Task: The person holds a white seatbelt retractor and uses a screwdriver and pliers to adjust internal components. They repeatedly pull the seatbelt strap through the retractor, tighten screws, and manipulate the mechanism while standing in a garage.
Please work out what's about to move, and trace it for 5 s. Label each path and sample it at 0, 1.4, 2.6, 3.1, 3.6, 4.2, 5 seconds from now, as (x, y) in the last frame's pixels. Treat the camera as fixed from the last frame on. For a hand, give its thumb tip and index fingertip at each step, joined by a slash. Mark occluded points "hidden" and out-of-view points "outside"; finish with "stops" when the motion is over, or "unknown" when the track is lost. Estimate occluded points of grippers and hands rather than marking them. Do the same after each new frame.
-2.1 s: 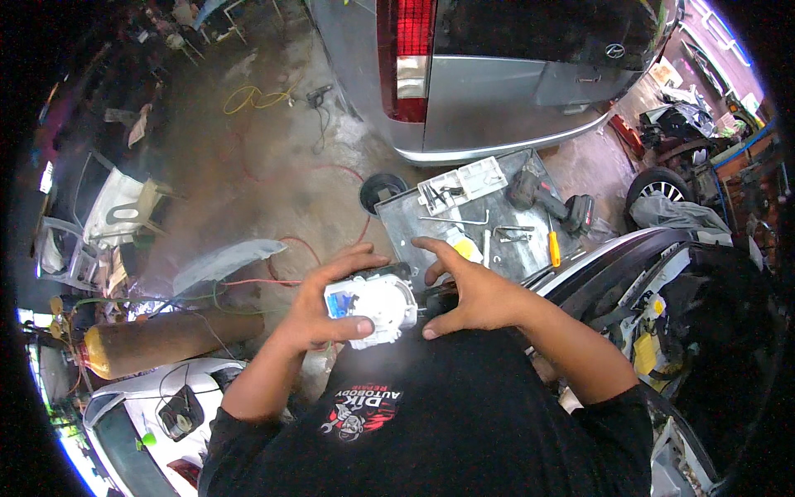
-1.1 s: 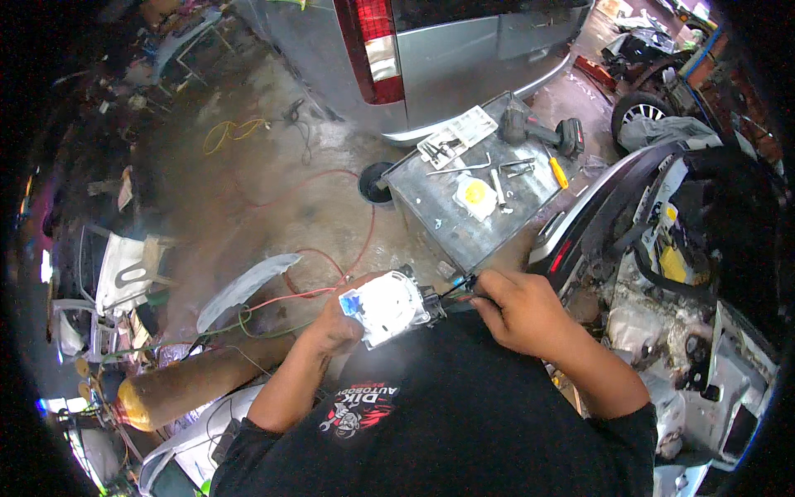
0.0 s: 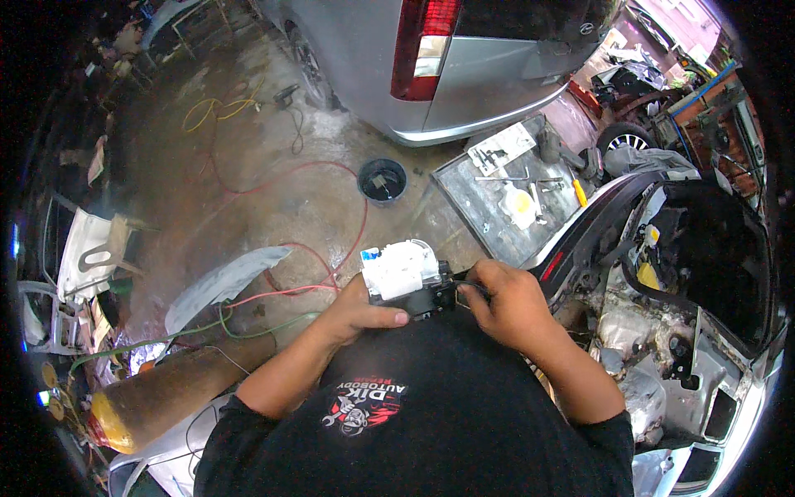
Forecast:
white and black seatbelt retractor: (406, 278) (420, 276) (425, 264) (429, 266) (432, 275) (428, 285) (430, 298)
black seatbelt strap: (467, 287) (481, 292) (485, 286) (490, 288) (488, 296) (483, 306) (491, 322)
left hand: (406, 323)/(419, 260) (412, 312)/(433, 256) (414, 288)/(442, 249) (412, 282)/(445, 253) (417, 289)/(453, 263) (409, 308)/(441, 265) (405, 316)/(416, 261)
right hand: (466, 290)/(477, 283) (483, 292)/(506, 292) (491, 285)/(514, 287) (501, 286)/(523, 286) (491, 294)/(514, 293) (481, 309)/(506, 304) (481, 340)/(508, 335)

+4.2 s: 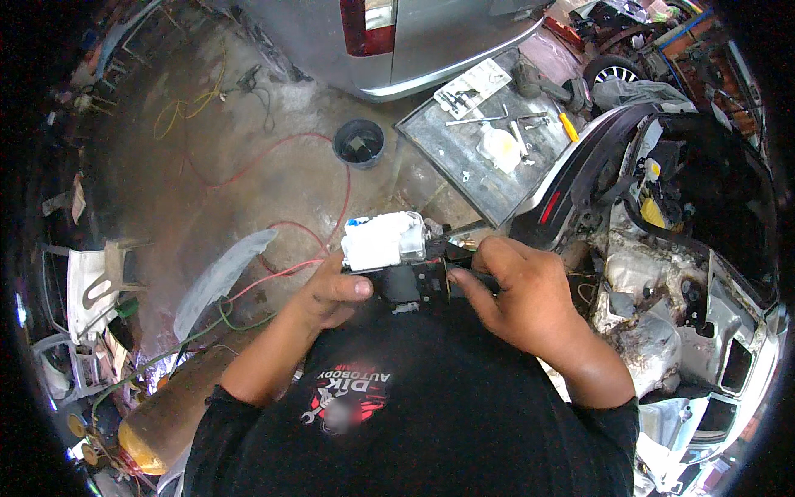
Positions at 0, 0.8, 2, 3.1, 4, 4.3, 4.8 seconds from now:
white and black seatbelt retractor: (393, 258) (394, 275) (397, 281) (406, 285) (407, 279) (413, 281) (428, 292)
black seatbelt strap: (460, 276) (473, 292) (481, 289) (488, 287) (486, 281) (494, 276) (505, 279)
left hand: (368, 292)/(410, 230) (365, 302)/(376, 233) (397, 329)/(389, 252) (412, 330)/(394, 258) (411, 324)/(389, 252) (419, 324)/(396, 252) (430, 329)/(407, 256)
right hand: (458, 280)/(487, 271) (465, 314)/(495, 306) (475, 308)/(501, 299) (489, 296)/(520, 290) (495, 295)/(490, 282) (498, 288)/(504, 280) (496, 298)/(498, 288)

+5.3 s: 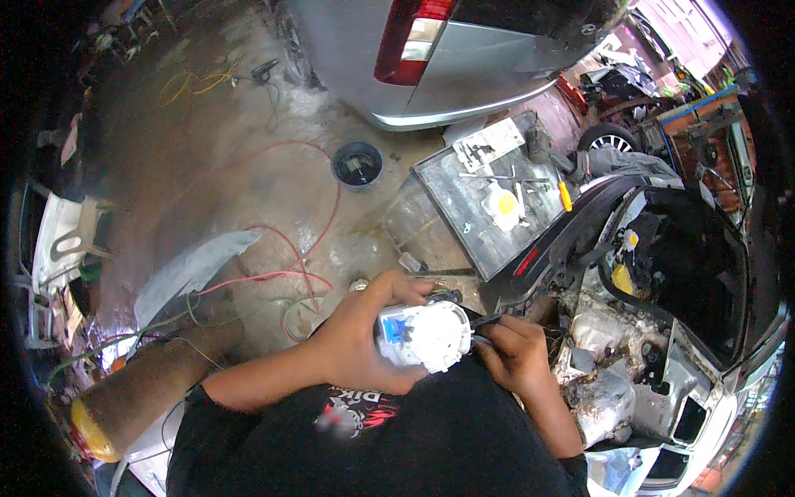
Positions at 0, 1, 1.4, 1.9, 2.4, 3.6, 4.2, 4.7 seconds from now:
white and black seatbelt retractor: (427, 335) (420, 328) (417, 322) (407, 306) (401, 305) (387, 313) (381, 314) (406, 268)
black seatbelt strap: (482, 335) (469, 339) (471, 334) (472, 332) (482, 326) (510, 328) (482, 330) hidden
left hand: (415, 371)/(414, 303) (412, 368)/(410, 294) (409, 362)/(408, 289) (395, 353)/(425, 256) (393, 344)/(421, 258) (394, 344)/(405, 273) (383, 345)/(398, 275) (399, 255)/(418, 226)
right hand: (477, 346)/(485, 339) (469, 348)/(477, 337) (475, 347)/(479, 325) (476, 350)/(493, 328) (484, 344)/(505, 323) (515, 342)/(549, 332) (495, 343)/(522, 328) (485, 317)/(507, 272)

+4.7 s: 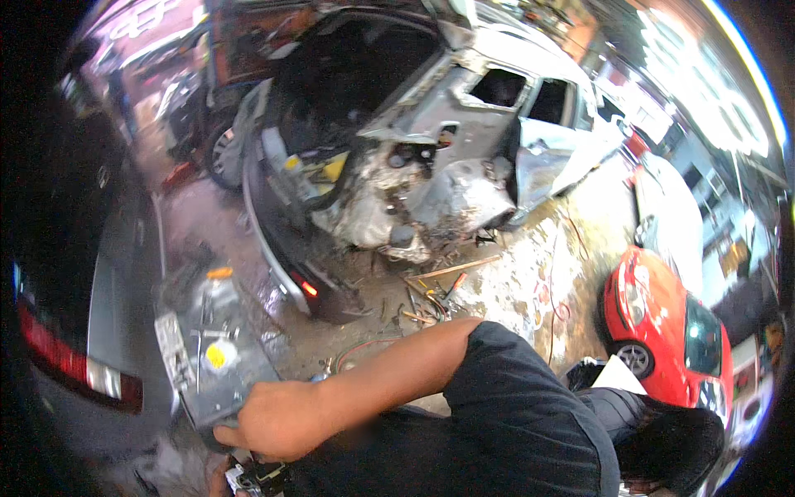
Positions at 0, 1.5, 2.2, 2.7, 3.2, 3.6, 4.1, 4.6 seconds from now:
white and black seatbelt retractor: (252, 477) (287, 366) (287, 375) stops
left hand: (239, 485)/(222, 461) (293, 355)/(260, 357) (285, 359)/(258, 365) (287, 357)/(259, 360) (288, 357)/(259, 362) (289, 360)/(264, 363) (279, 363)/(266, 366) (270, 360)/(267, 368)
right hand: (269, 453)/(233, 428) (308, 306)/(267, 290) (274, 278)/(242, 255) (294, 296)/(259, 281) (277, 281)/(248, 259) (305, 306)/(284, 289) (294, 312)/(282, 293) (286, 293)/(279, 271)

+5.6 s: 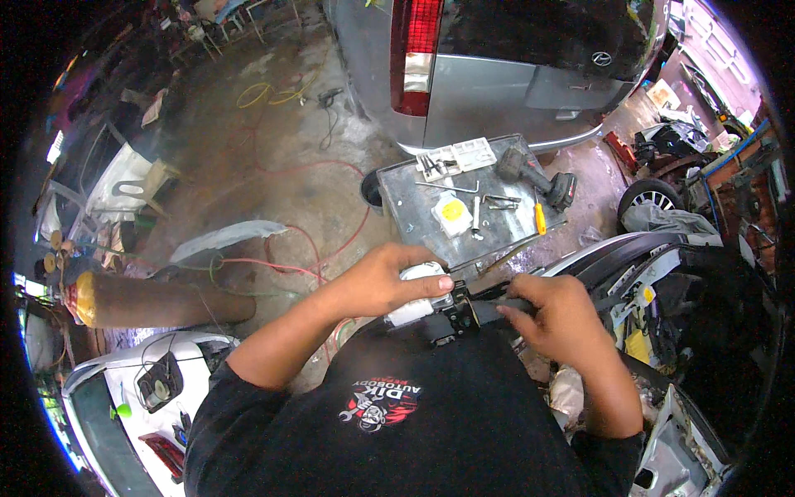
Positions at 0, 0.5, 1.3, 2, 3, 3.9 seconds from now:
white and black seatbelt retractor: (430, 303) (426, 304) (437, 267) (353, 287) (317, 266) (335, 277)
black seatbelt strap: (491, 309) (498, 305) (515, 301) (361, 279) hidden (273, 219)
left hand: (447, 289)/(444, 271) (435, 298)/(433, 274) (439, 304)/(439, 221) (361, 309)/(367, 269) (329, 279)/(307, 258) (307, 302)/(332, 259)
right hand: (504, 313)/(517, 301) (516, 319)/(517, 293) (487, 326)/(497, 290) (349, 301)/(345, 279) (319, 250)/(321, 244) (285, 175)/(286, 171)

